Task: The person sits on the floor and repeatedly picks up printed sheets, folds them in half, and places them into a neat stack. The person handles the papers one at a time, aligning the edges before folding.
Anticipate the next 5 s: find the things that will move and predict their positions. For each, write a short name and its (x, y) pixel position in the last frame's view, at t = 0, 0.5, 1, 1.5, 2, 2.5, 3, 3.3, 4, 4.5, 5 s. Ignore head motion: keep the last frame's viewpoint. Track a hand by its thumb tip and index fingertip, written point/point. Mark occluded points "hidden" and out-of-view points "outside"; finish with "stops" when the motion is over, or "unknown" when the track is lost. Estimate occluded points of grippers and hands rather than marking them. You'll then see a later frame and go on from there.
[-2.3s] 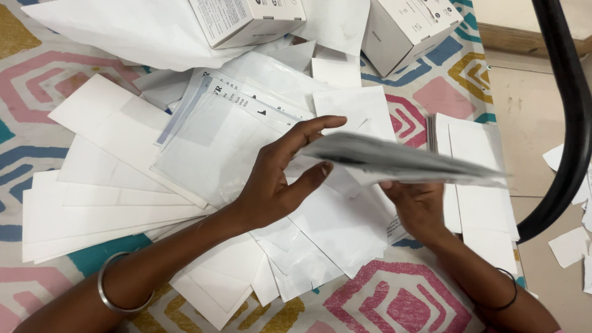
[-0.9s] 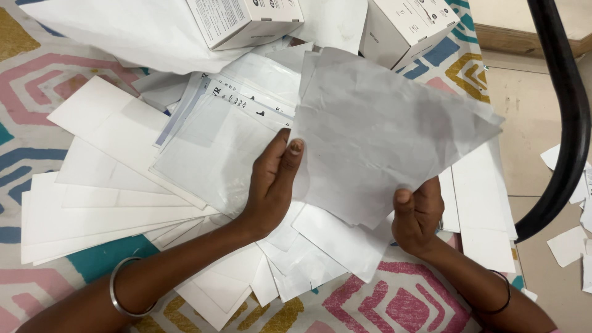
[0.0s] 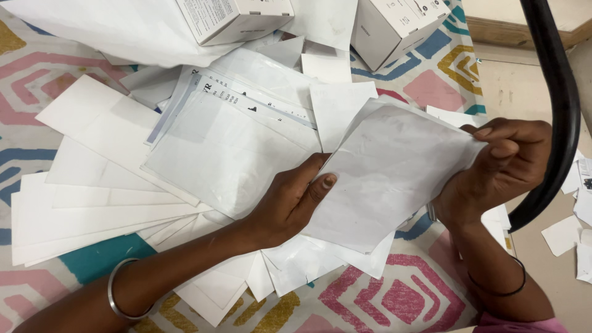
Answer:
first bundle of white sheets: (384, 174) (384, 175) (363, 132) (326, 166) (337, 200) (345, 182) (347, 166) (359, 131) (348, 102) (349, 108) (365, 146)
left hand: (331, 179)/(339, 163) (346, 167)/(350, 109) (292, 117)/(293, 84) (293, 117)/(305, 116) (319, 146)/(323, 153) (310, 135)/(321, 141) (296, 124)/(308, 123) (266, 110)/(281, 91) (276, 131)/(269, 79) (299, 139)/(305, 118) (299, 140)/(297, 117)
right hand: (507, 145)/(486, 136) (468, 146)/(484, 146) (444, 143)/(433, 97) (383, 175)/(395, 146) (375, 139)/(380, 127) (382, 150)/(397, 98) (406, 133)/(398, 125) (455, 148)/(412, 112) (361, 148)/(363, 134) (368, 147)/(371, 125) (353, 152)/(352, 148)

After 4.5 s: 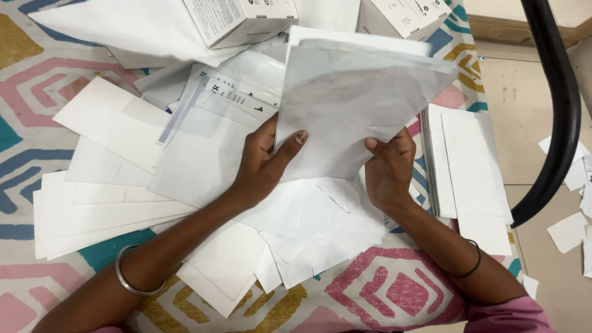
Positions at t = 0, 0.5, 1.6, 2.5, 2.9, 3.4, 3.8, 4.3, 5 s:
first bundle of white sheets: (353, 104) (369, 141) (465, 154) (464, 155) (464, 156) (432, 160) stops
long white card strip: (475, 183) (475, 183) (475, 183) (475, 183) (475, 183) (505, 215) (580, 178) (492, 165) (472, 177)
left hand: (305, 135)/(311, 115) (306, 135)/(303, 113) (423, 140)/(411, 130) (431, 156)/(427, 132) (425, 180)/(443, 173) (416, 181)/(435, 179) (418, 183)/(433, 181) (419, 182)/(436, 180) (443, 108)/(416, 101)
right hand: (372, 142)/(376, 120) (358, 147)/(357, 143) (495, 164)/(518, 129) (486, 162)/(513, 123) (484, 164)/(511, 126) (451, 231)/(525, 178) (508, 246)/(575, 211) (454, 230)/(477, 197) (468, 149)/(509, 121)

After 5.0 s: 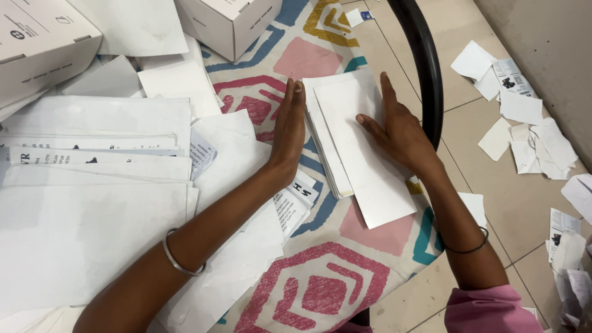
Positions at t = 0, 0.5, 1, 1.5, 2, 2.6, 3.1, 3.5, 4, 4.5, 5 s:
second bundle of white printed sheets: (92, 236) (92, 236) (92, 236) (117, 248) (106, 235) (140, 73) (108, 120) (96, 118) (90, 108) (118, 102) (334, 140)
long white card strip: (363, 153) (363, 152) (345, 167) stops
left hand: (303, 89)/(292, 83) (309, 92)/(294, 86) (316, 104)/(294, 80) (78, 275)/(55, 225) (115, 290)/(88, 227) (56, 169)/outside (32, 162)/(71, 144) (50, 161)/(51, 119) (60, 157)/(87, 133) (123, 158)/(154, 153) (288, 149)/(287, 133)
right hand: (357, 119)/(390, 75) (350, 123)/(380, 75) (348, 125)/(374, 66) (153, 247)/(137, 176) (158, 232)/(148, 166) (226, 98)/(233, 72) (193, 154)/(200, 133) (185, 152)/(185, 117) (190, 146)/(191, 118) (227, 122)/(233, 79) (370, 141)/(376, 95)

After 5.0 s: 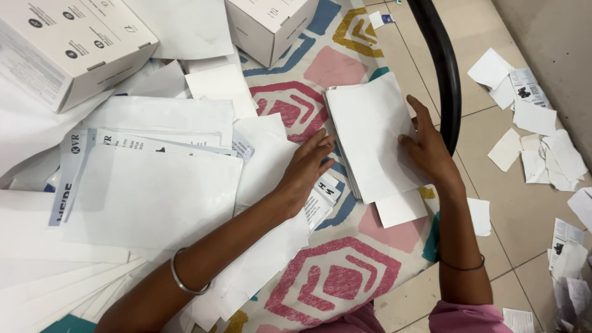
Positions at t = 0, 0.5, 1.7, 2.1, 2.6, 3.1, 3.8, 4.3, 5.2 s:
second bundle of white printed sheets: (377, 137) (379, 131) (347, 137) stops
third bundle of white printed sheets: (148, 194) (148, 194) (148, 194) (148, 194) (148, 194) (148, 194) (148, 194) (148, 194) (198, 183)
long white card strip: (402, 209) (402, 209) (393, 204) (446, 159) (389, 143) stops
left hand: (329, 144)/(324, 130) (334, 154)/(332, 134) (346, 184)/(351, 156) (341, 181)/(350, 154) (341, 184)/(349, 156) (353, 132)/(324, 115) (366, 128)/(333, 119) (363, 128)/(331, 115) (177, 209)/(150, 153)
right hand: (402, 139)/(410, 97) (409, 136)/(423, 92) (373, 215)/(421, 147) (414, 210)/(470, 176) (378, 194)/(394, 162) (387, 131)/(414, 100) (390, 111)/(406, 86) (399, 109)/(405, 90) (224, 188)/(213, 136)

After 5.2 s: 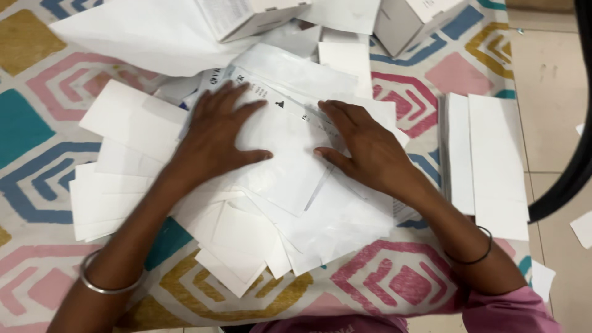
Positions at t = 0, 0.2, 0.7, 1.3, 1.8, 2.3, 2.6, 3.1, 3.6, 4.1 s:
third bundle of white printed sheets: (273, 148) (269, 144) (304, 148) (316, 74) (310, 103) (323, 110) (329, 96) (339, 76) (319, 96) (317, 99)
left hand: (268, 161)/(262, 104) (256, 159)/(238, 79) (277, 165)/(272, 105) (258, 104)/(235, 57) (251, 111)/(255, 120) (265, 120)/(260, 90) (268, 120)/(268, 102) (276, 124)/(277, 109) (243, 110)/(260, 103) (254, 114)/(267, 119)
right hand: (322, 154)/(326, 104) (301, 154)/(311, 101) (349, 155)/(345, 104) (374, 119)/(379, 98) (332, 135)/(335, 115) (328, 133)/(330, 122) (324, 137)/(326, 129) (330, 128)/(333, 137) (325, 132)/(326, 127) (349, 113)/(356, 79)

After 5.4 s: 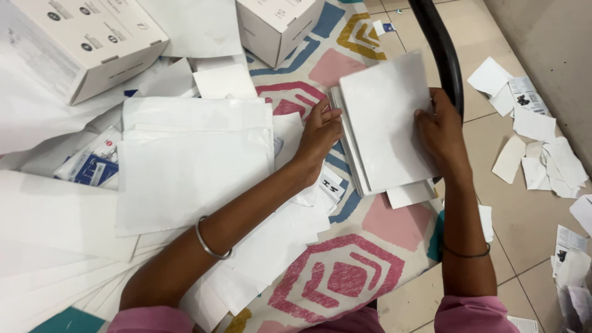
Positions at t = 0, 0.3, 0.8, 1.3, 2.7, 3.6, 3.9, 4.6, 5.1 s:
third bundle of white printed sheets: (388, 122) (384, 127) (382, 128) (380, 129) (358, 138) stops
long white card strip: (411, 193) (411, 193) (411, 193) (411, 193) (428, 177) (394, 136) (394, 140) stops
left hand: (341, 121)/(330, 98) (341, 134)/(337, 107) (342, 134)/(336, 108) (342, 134)/(339, 108) (358, 155)/(353, 144) (361, 151)/(360, 128) (356, 131)/(338, 117) (344, 120)/(332, 120) (352, 128)/(338, 118)
right hand: (420, 110)/(420, 93) (412, 120)/(416, 94) (409, 120)/(412, 94) (406, 121)/(410, 93) (406, 195)/(452, 131) (401, 165)/(430, 131) (396, 134)/(426, 104) (395, 131)/(421, 102) (393, 132)/(422, 100)

